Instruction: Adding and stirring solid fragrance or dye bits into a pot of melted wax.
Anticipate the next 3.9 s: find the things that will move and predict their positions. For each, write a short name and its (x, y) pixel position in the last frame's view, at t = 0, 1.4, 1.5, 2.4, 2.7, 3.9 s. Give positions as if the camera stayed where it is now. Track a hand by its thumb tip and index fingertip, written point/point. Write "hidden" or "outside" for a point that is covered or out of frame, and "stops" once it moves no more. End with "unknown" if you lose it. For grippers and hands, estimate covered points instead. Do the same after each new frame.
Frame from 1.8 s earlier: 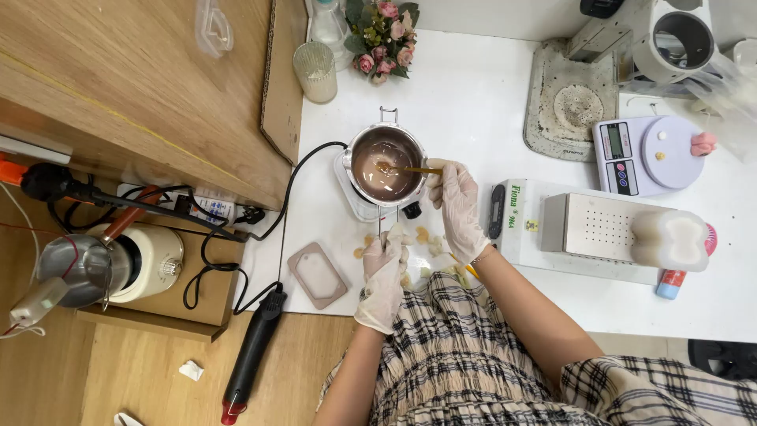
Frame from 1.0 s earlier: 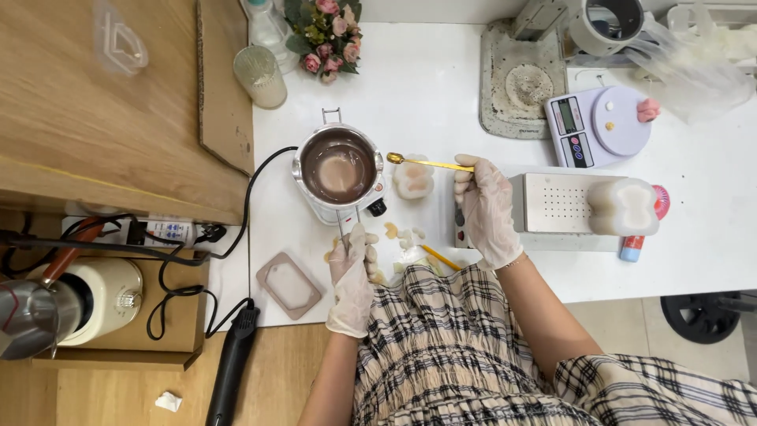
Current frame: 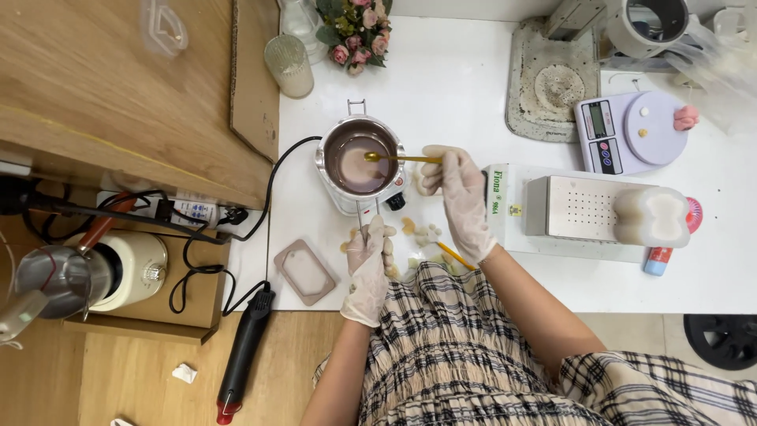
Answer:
long gold spoon: (405, 159) (462, 163) (459, 163) (373, 157) (408, 150) (454, 161)
right hand: (448, 155)/(427, 155) (490, 159)/(476, 161) (482, 163)/(471, 161) (413, 144)/(395, 149) (455, 142)/(436, 144) (478, 167)/(470, 163)

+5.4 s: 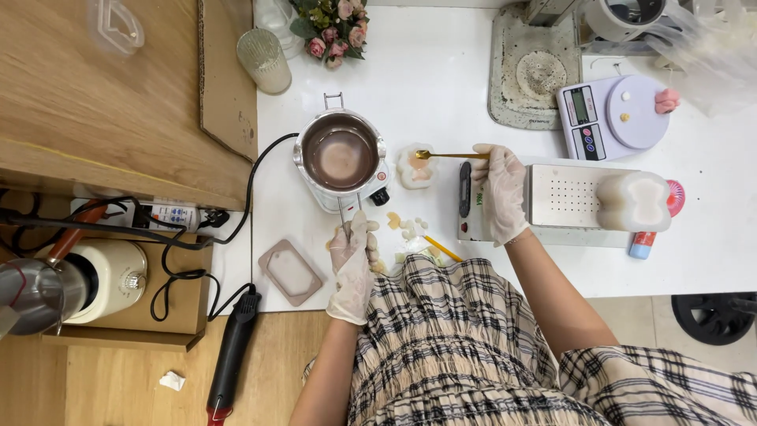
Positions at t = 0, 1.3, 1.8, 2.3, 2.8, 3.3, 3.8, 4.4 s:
long gold spoon: (453, 155) (372, 140) (358, 143) (454, 147) (446, 159) (442, 130) (360, 143) (411, 137)
right hand: (496, 147)/(477, 152) (402, 133)/(389, 133) (403, 129)/(386, 134) (501, 142)/(482, 144) (466, 164)/(460, 159) (493, 131)/(472, 132) (392, 122)/(377, 131) (452, 115)/(439, 123)

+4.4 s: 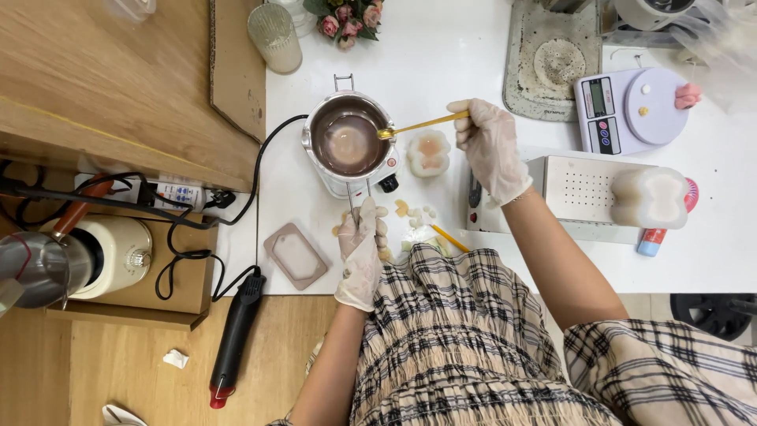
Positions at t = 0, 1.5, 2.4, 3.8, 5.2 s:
long gold spoon: (423, 124) (376, 123) (449, 125) (390, 139) (374, 141)
right hand: (468, 102)/(454, 110) (408, 101)/(394, 111) (493, 98)/(478, 110) (422, 121)/(410, 128) (417, 181)/(443, 123)

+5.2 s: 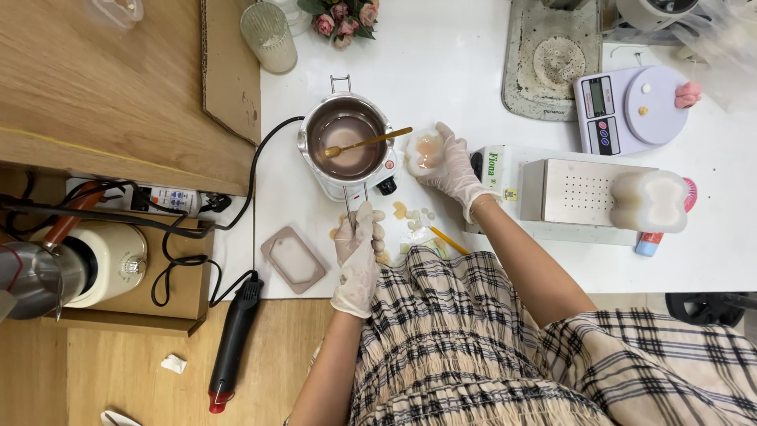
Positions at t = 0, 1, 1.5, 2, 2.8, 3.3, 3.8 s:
long gold spoon: (369, 141) (369, 141) (362, 141) (358, 142) (381, 145) (385, 141) (450, 134)
small white silicone mold with peach center: (426, 151) (418, 128) (411, 126) stops
right hand: (414, 182)/(440, 122) (408, 162)/(431, 97) (397, 126)/(409, 113) (384, 133)/(371, 132) (409, 127)/(391, 136) (433, 123)/(411, 130) (497, 124)/(476, 128)

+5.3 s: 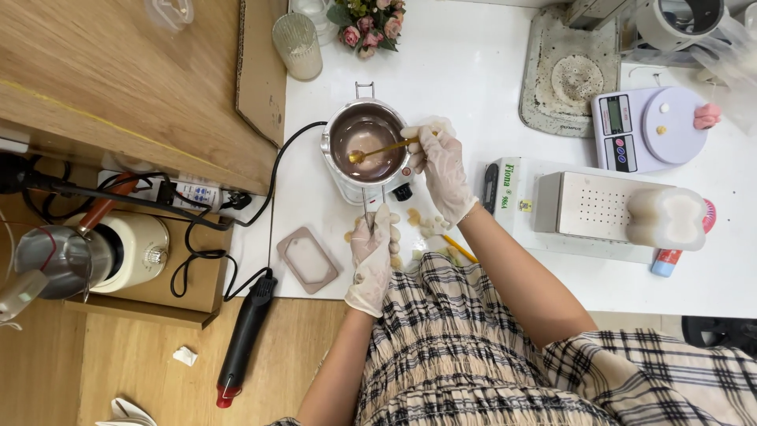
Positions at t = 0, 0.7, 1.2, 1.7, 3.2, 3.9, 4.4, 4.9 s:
long gold spoon: (388, 148) (474, 140) (465, 142) (438, 124) (474, 145) (471, 128) (399, 135) (433, 126)
left hand: (384, 213)/(392, 222) (386, 215)/(375, 207) (366, 221)/(349, 209) (368, 222)/(354, 212) (350, 224)/(339, 215) (348, 224)/(337, 215) (340, 227)/(329, 220) (343, 224)/(334, 217)
right hand: (424, 128)/(405, 137) (522, 132)/(500, 135) (494, 132)/(479, 136) (488, 121)/(465, 119) (511, 136)/(493, 139) (517, 121)/(494, 124) (432, 125)/(416, 128) (484, 120)/(461, 122)

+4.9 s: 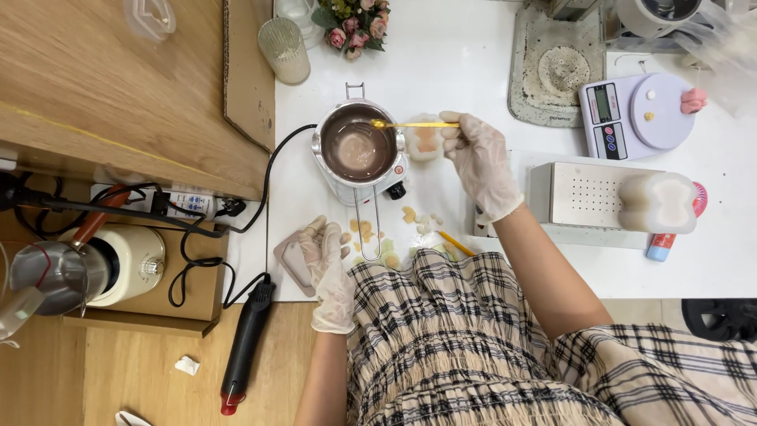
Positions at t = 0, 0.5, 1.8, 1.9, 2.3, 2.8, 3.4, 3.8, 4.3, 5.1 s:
long gold spoon: (416, 124) (465, 138) (380, 132) (381, 131) (402, 125) (459, 137) (448, 145) (398, 137) (374, 157) (463, 131)
left hand: (332, 228)/(323, 221) (333, 227)/(324, 218) (318, 234)/(308, 229) (318, 234)/(308, 227) (324, 230)/(317, 224) (325, 232)/(317, 225) (326, 232)/(318, 225) (326, 231)/(317, 223) (321, 239)/(314, 232) (343, 221)/(355, 217)
right hand: (467, 116)/(444, 119) (506, 128)/(488, 133) (410, 116)/(396, 122) (412, 116)/(397, 122) (453, 112)/(431, 117) (502, 127)/(483, 132) (462, 153)/(454, 143) (436, 131)/(420, 131) (412, 134)/(395, 144) (509, 115)/(488, 122)

